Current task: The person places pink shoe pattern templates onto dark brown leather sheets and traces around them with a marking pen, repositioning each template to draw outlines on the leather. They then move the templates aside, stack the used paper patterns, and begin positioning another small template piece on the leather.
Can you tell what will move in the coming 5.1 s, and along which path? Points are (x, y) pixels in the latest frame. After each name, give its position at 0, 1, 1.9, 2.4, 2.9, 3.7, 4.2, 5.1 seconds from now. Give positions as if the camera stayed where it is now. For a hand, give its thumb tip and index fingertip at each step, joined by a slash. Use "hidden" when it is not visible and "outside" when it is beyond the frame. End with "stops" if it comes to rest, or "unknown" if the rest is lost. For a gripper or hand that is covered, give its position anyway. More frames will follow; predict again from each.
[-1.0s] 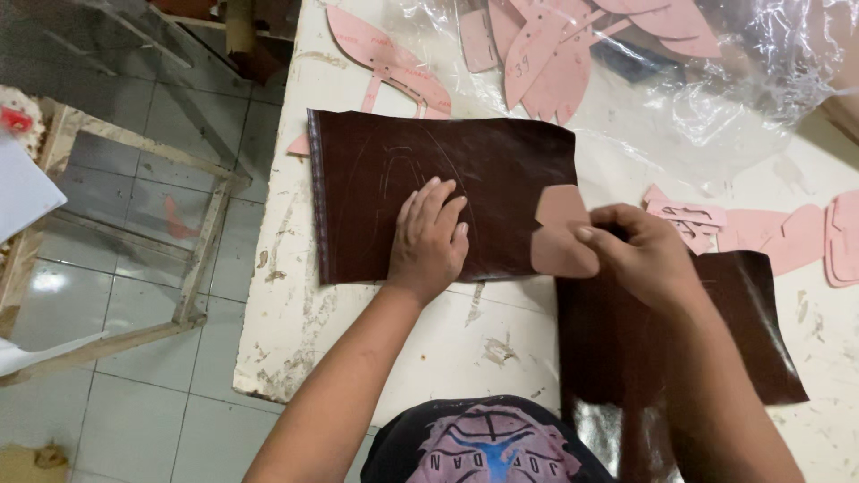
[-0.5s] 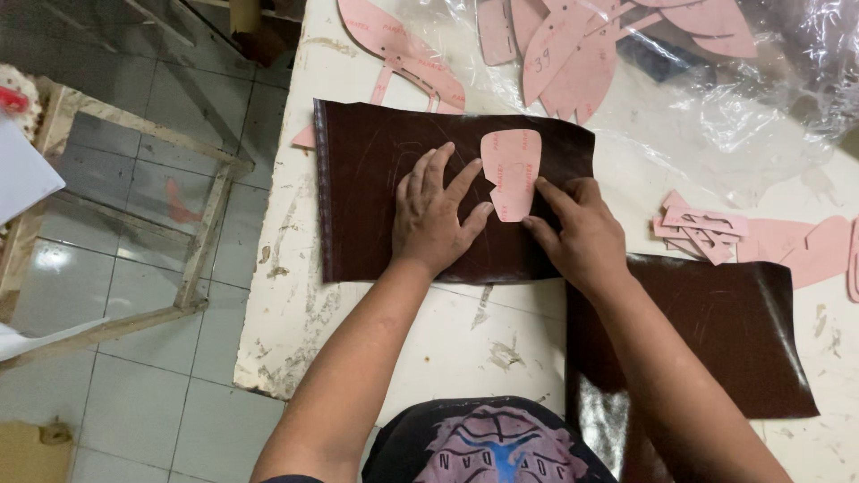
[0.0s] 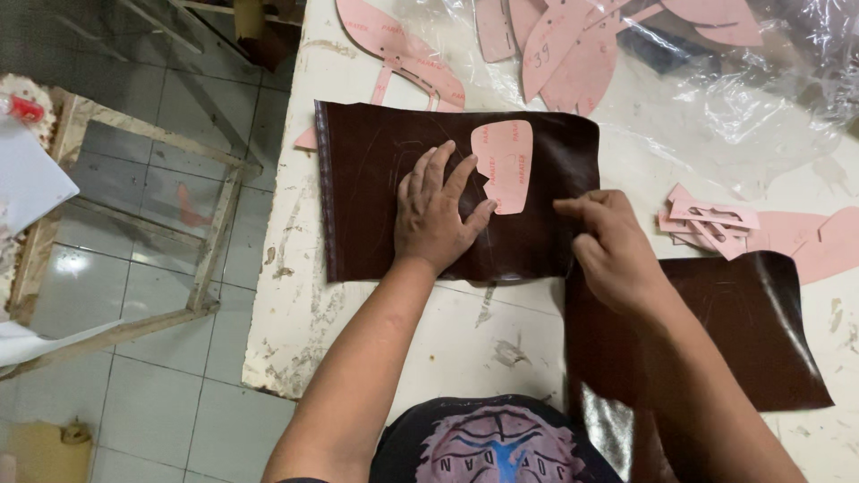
small pink notched pattern template: (505, 164) (488, 166) (488, 166) (490, 167) (487, 167) (487, 166) (488, 166) (665, 325)
left hand: (491, 206)/(472, 156) (483, 214)/(465, 164) (487, 217)/(470, 164) (485, 222)/(457, 165) stops
right hand: (581, 237)/(561, 199) (642, 291)/(666, 263) (630, 270)/(631, 246) (516, 212)/(520, 167) (514, 211)/(520, 163) (513, 212)/(521, 165) (516, 207)/(523, 164) (714, 323)/(713, 313)

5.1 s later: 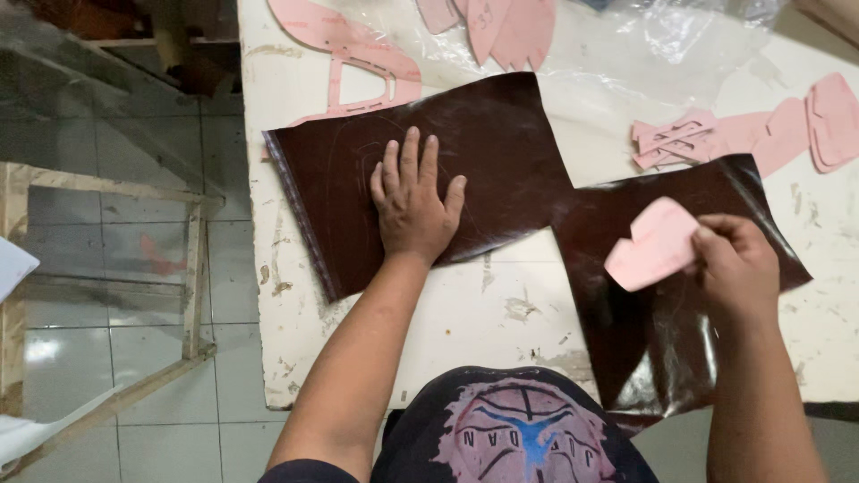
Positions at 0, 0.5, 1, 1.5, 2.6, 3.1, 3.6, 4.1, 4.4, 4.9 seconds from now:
small pink notched pattern template: (654, 244) (501, 271) (400, 230) (409, 231) (726, 330) (733, 299) (655, 320) (648, 320) (632, 333) (628, 336)
dark brown leather sheet: (564, 207) (564, 207) (564, 207) (564, 207) (564, 207) (570, 214) (585, 174) stops
left hand: (456, 181)/(429, 141) (360, 234)/(356, 219) (382, 268)/(373, 245) (386, 265)/(377, 242) (498, 273)/(490, 224) (604, 326)/(594, 274) (604, 307)/(605, 283) (608, 384)/(608, 337) (605, 384)/(603, 338) (606, 377)/(599, 343)
right hand: (696, 231)/(692, 223) (550, 296)/(544, 278) (436, 271)/(427, 253) (419, 252)/(431, 235) (739, 356)/(734, 352) (742, 331)/(730, 325) (683, 337)/(686, 332) (673, 342)/(681, 328) (656, 357)/(662, 339) (672, 358)/(669, 338)

